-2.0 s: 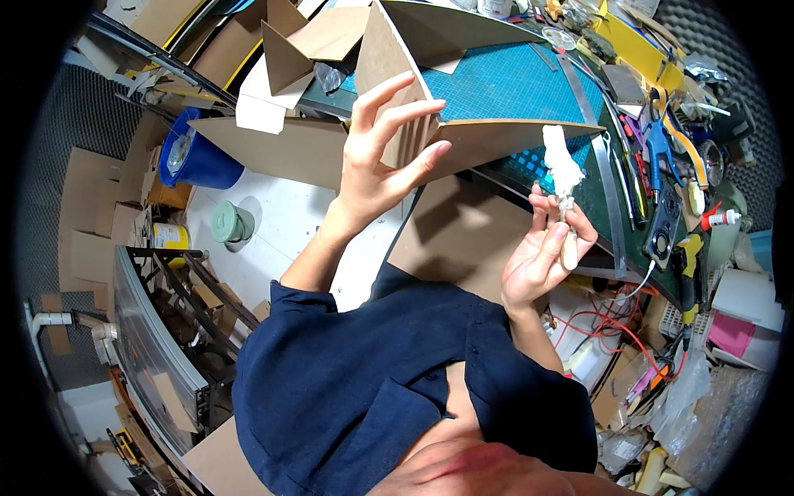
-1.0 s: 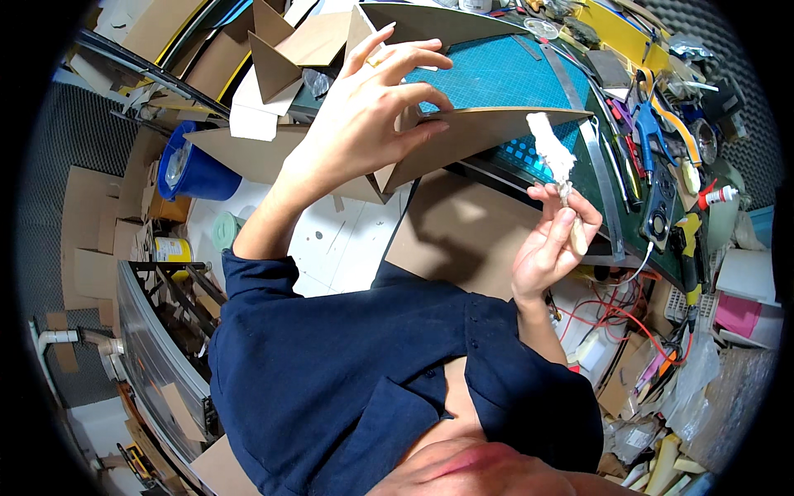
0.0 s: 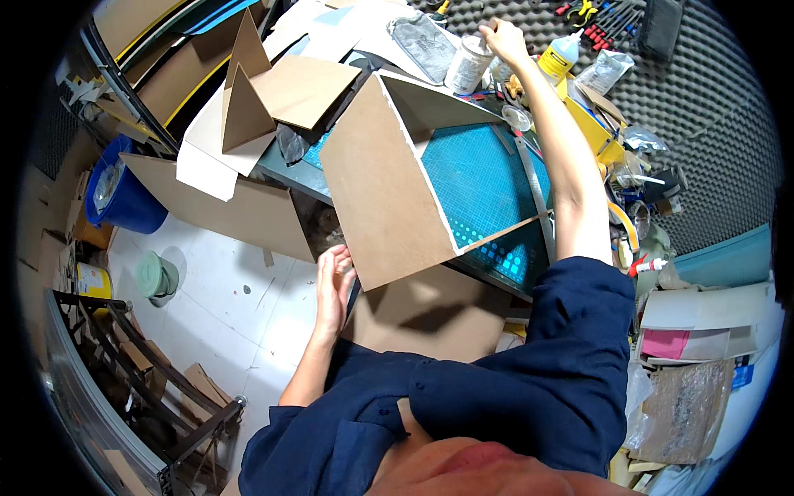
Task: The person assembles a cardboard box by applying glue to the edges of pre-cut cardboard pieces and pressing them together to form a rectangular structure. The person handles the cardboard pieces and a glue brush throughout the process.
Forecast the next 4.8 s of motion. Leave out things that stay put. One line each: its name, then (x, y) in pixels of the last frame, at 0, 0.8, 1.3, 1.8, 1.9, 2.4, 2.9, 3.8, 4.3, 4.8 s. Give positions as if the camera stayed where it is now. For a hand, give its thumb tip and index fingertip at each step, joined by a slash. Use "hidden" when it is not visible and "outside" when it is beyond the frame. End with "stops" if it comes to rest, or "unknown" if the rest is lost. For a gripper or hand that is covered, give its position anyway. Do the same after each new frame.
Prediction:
three-sided cardboard assembly with triangular sides: (382, 184) (385, 181) (384, 181) (387, 186) (385, 188) (385, 186) (384, 186) (351, 192) (348, 190) (341, 185)
glue brush with wooden handle: (485, 36) (505, 41) (503, 42) (570, 267) (533, 288) (514, 296) (517, 286) (462, 322) (472, 321) (486, 312)
left hand: (327, 255)/(344, 248) (365, 244)/(379, 234) (357, 241)/(377, 231) (354, 240)/(373, 230) (353, 242)/(371, 231) (351, 242)/(367, 230) (348, 238)/(368, 229) (315, 239)/(341, 232) (312, 240)/(336, 230) (309, 242)/(330, 228)
right hand: (478, 27)/(487, 30) (512, 31)/(511, 38) (510, 29)/(506, 37) (591, 293)/(591, 288) (544, 307)/(554, 301) (516, 311)/(534, 306) (525, 299)/(535, 296) (454, 337)/(479, 337) (472, 331)/(486, 337) (486, 323)/(502, 326)

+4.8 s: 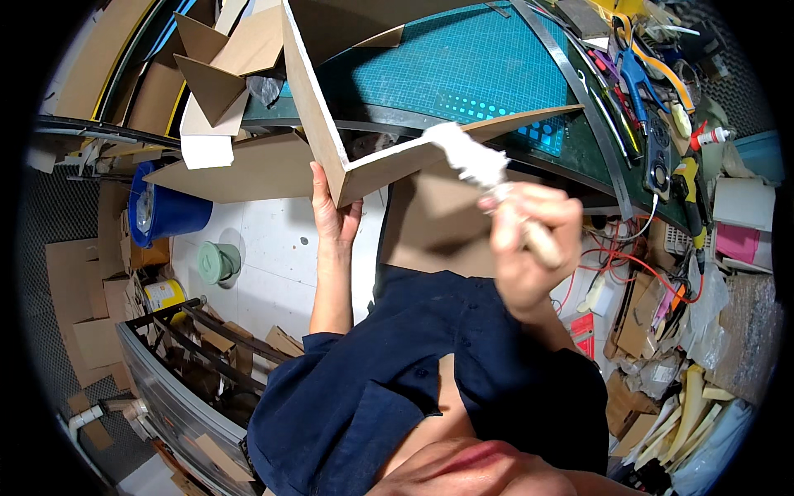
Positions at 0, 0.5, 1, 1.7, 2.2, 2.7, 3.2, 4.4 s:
three-sided cardboard assembly with triangular sides: (314, 105) (302, 98) (289, 94) (317, 96) (317, 109) (315, 85) (311, 86) (287, 76)
glue brush with wooden handle: (496, 188) (532, 171) (530, 175) outside outside outside outside (520, 196)
left hand: (310, 172)/(331, 152) (303, 170)/(326, 152) (303, 173)/(320, 155) (310, 165)/(334, 156) (301, 175)/(327, 169) (288, 153)/(324, 144) (287, 153)/(322, 144) (273, 179)/(298, 144)
right hand: (501, 204)/(521, 204) (538, 186)/(551, 184) (532, 187)/(549, 186) outside outside outside outside (517, 211)/(536, 210)

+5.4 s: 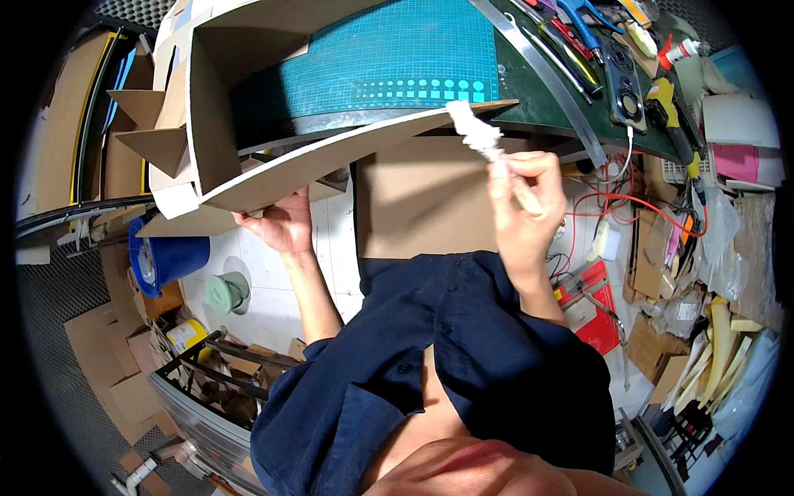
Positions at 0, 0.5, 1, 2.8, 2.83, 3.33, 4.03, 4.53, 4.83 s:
three-sided cardboard assembly with triangular sides: (213, 112) (212, 111) (209, 111) (206, 124) stops
glue brush with wooden handle: (494, 154) (502, 150) (523, 145) (508, 195) (509, 195) (510, 194) (471, 208) (490, 200) (547, 162)
left hand: (233, 208)/(245, 173) (232, 206)/(244, 173) (226, 218)/(242, 174) (236, 219)/(251, 175) (236, 220)/(251, 175) (237, 221)/(252, 175) (236, 219)/(254, 175) (242, 221)/(259, 181) (245, 223)/(269, 181)
right hand: (490, 170)/(506, 168) (502, 161)/(516, 163) (532, 153)/(540, 156) (509, 205)/(520, 206) (514, 204)/(524, 204) (516, 204)/(527, 205) (483, 216)/(497, 214) (498, 212)/(511, 211) (552, 178)/(562, 177)

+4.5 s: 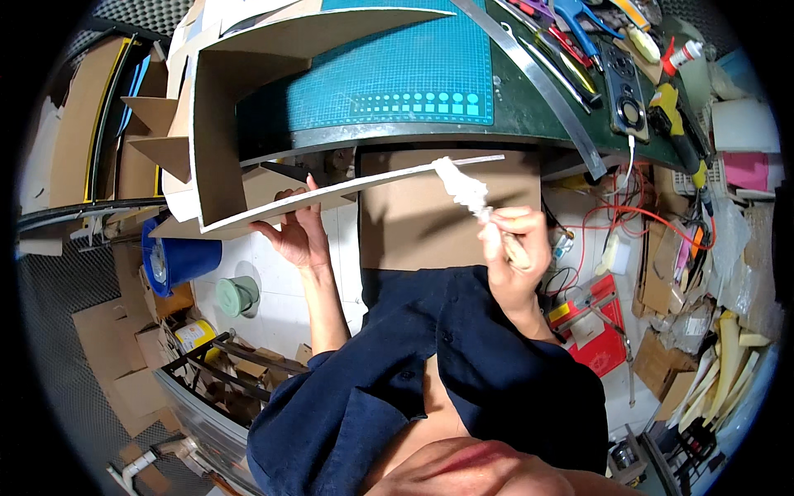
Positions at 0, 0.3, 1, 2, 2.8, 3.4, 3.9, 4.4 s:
three-sided cardboard assembly with triangular sides: (216, 139) (219, 136) (234, 135) (251, 138) (177, 127) (334, 73) (320, 79) (305, 86)
glue brush with wooden handle: (484, 213) (539, 174) (520, 85) outside outside outside outside hidden
left hand: (248, 229)/(265, 191) (251, 231)/(274, 191) (247, 226)/(260, 188) (247, 203)/(255, 196) (200, 230)/(200, 194) (287, 118)/(306, 95) (269, 89)/(284, 65) (300, 120)/(300, 74)
right hand: (490, 225)/(503, 224) (543, 190)/(554, 189) (539, 95)/(537, 97) outside unknown

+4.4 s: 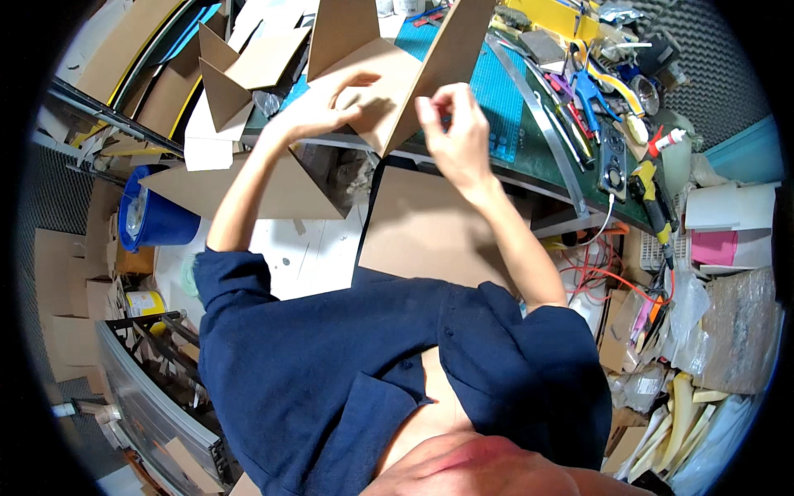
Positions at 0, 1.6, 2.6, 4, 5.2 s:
three-sided cardboard assembly with triangular sides: (378, 87) (358, 87) (363, 82) (446, 77) (450, 84)
flat rectangular cardboard sheet: (434, 226) (572, 273) (407, 67) (535, 18) (529, 22)
left hand: (365, 111)/(377, 75) (327, 135)/(288, 84) (347, 112)/(318, 87) (493, 37)/(472, 13) (528, 50)/(506, 1)
right hand: (425, 104)/(445, 106) (670, 339)/(682, 317) outside outside outside

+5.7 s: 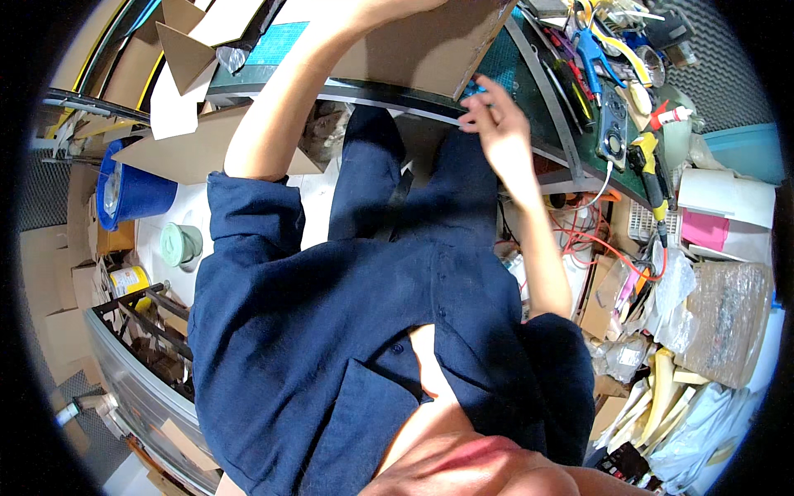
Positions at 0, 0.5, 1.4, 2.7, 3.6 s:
three-sided cardboard assembly with triangular sides: (416, 50) (409, 46) (382, 53) (372, 1) (357, 3)
flat rectangular cardboard sheet: (490, 43) (478, 48) (459, 52) outside outside
right hand: (470, 98)/(477, 75) (448, 122)/(455, 92) (433, 113)/(439, 104) (425, 113)/(426, 109) (442, 21)/outside

